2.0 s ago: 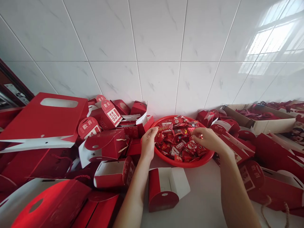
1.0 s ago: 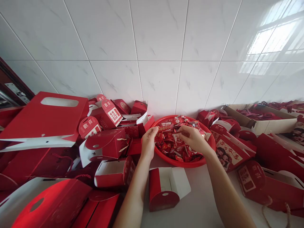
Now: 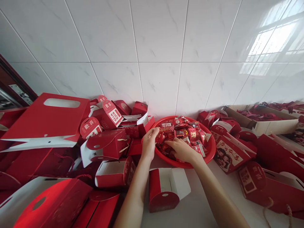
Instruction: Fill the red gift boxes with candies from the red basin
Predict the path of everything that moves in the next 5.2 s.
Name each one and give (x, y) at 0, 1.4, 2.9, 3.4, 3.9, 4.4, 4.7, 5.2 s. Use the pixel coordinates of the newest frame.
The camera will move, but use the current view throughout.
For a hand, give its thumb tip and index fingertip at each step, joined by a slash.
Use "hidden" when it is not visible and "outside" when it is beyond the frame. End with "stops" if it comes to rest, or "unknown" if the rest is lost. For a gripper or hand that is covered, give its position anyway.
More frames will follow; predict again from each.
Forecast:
orange-red wrapped candy: hidden hidden hidden (174, 144) (169, 132) (172, 136) hidden hidden
right hand: (174, 150)/(165, 146) (167, 147)/(163, 145) (171, 148)/(163, 151) (177, 138)/(174, 140) (173, 134)/(171, 127) (178, 135)/(177, 138) (179, 138)/(179, 142) (184, 146)/(186, 145)

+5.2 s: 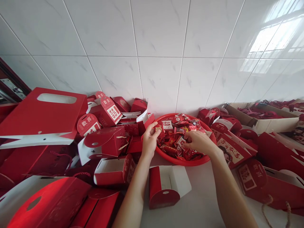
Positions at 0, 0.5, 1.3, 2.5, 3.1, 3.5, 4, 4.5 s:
red and white wrapped candy: (181, 142) (178, 133) (169, 132) hidden hidden hidden hidden hidden
left hand: (161, 130)/(158, 122) (163, 130)/(156, 119) (167, 131)/(165, 126) (162, 128)/(160, 127) stops
right hand: (184, 144)/(186, 143) (182, 134)/(178, 134) (170, 133)/(168, 130) (181, 141)/(179, 144) (174, 137)/(170, 139) (177, 139)/(174, 142) (174, 141)/(172, 145) (180, 133)/(174, 132)

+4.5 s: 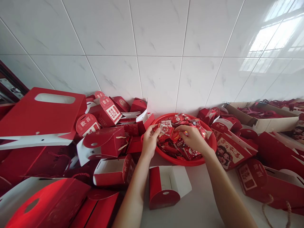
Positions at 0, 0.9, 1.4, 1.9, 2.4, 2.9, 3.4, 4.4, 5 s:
red and gold wrapped candy: (176, 136) (175, 133) (173, 133) (171, 132) (170, 132) (176, 126) hidden hidden hidden
left hand: (162, 127)/(159, 126) (171, 134)/(173, 132) (171, 132)/(171, 133) (165, 129)/(165, 127) (165, 131)/(166, 125) (169, 131)/(165, 124) (159, 126)/(156, 123) (161, 127)/(157, 123) (166, 131)/(156, 122)
right hand: (180, 132)/(174, 132) (176, 131)/(169, 128) (169, 133)/(169, 127) (170, 133)/(175, 138) (170, 134)/(174, 137) (175, 127)/(179, 133) (174, 141)/(167, 141) (171, 141)/(172, 140) (175, 131)/(176, 126)

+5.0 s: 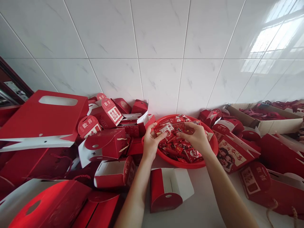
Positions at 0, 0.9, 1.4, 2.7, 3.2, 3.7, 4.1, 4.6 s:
small red gift box with white lining: (168, 189) (168, 189) (168, 189) (168, 189) (168, 189) (164, 192) (160, 191) (159, 189)
handful of red wrapped candies: (161, 132) (164, 133) (159, 131) (167, 137) (178, 159) (177, 175) (165, 177) (162, 174)
left hand: (167, 133)/(157, 124) (168, 132)/(166, 128) (159, 127)/(157, 125) (174, 135)/(173, 127) (173, 151)/(174, 138) unknown
right hand: (176, 133)/(177, 128) (173, 135)/(171, 130) (178, 146)/(175, 143) (175, 141)/(175, 141) (180, 161)/(177, 158) (175, 179)/(174, 182) (163, 184)/(164, 186) (159, 174)/(157, 176)

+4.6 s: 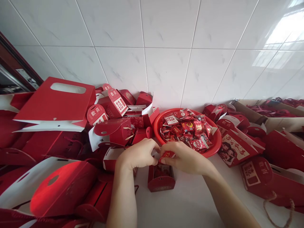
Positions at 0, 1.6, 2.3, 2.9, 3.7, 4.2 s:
small red gift box with white lining: (161, 174) (172, 173) (171, 184) (174, 183) (178, 183) (188, 186)
handful of red wrapped candies: (165, 161) (170, 171) hidden hidden hidden hidden
left hand: (156, 163)/(159, 162) (163, 169)/(153, 166) (167, 173)/(164, 167) (168, 171)/(176, 151) (176, 173)/(178, 170) (188, 178)/(185, 174)
right hand: (163, 161)/(160, 163) (184, 156)/(188, 161) (187, 175)/(180, 173) (185, 180)/(184, 183) (183, 175)/(183, 169) (185, 201)/(182, 171)

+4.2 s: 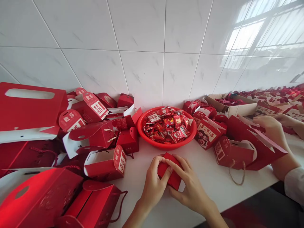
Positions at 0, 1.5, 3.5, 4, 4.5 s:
small red gift box with white lining: (170, 171) (204, 142) (206, 139) stops
small red gift box with red cord: (92, 206) (92, 206) (149, 166) (146, 169) (148, 167)
left hand: (169, 164)/(168, 163) (170, 171)/(172, 165) outside (145, 165)/(152, 158) (144, 171)/(151, 150)
right hand: (170, 185)/(165, 160) (202, 143)/(200, 135) (159, 147)/(166, 157) (155, 153)/(152, 155) (151, 170)/(147, 160)

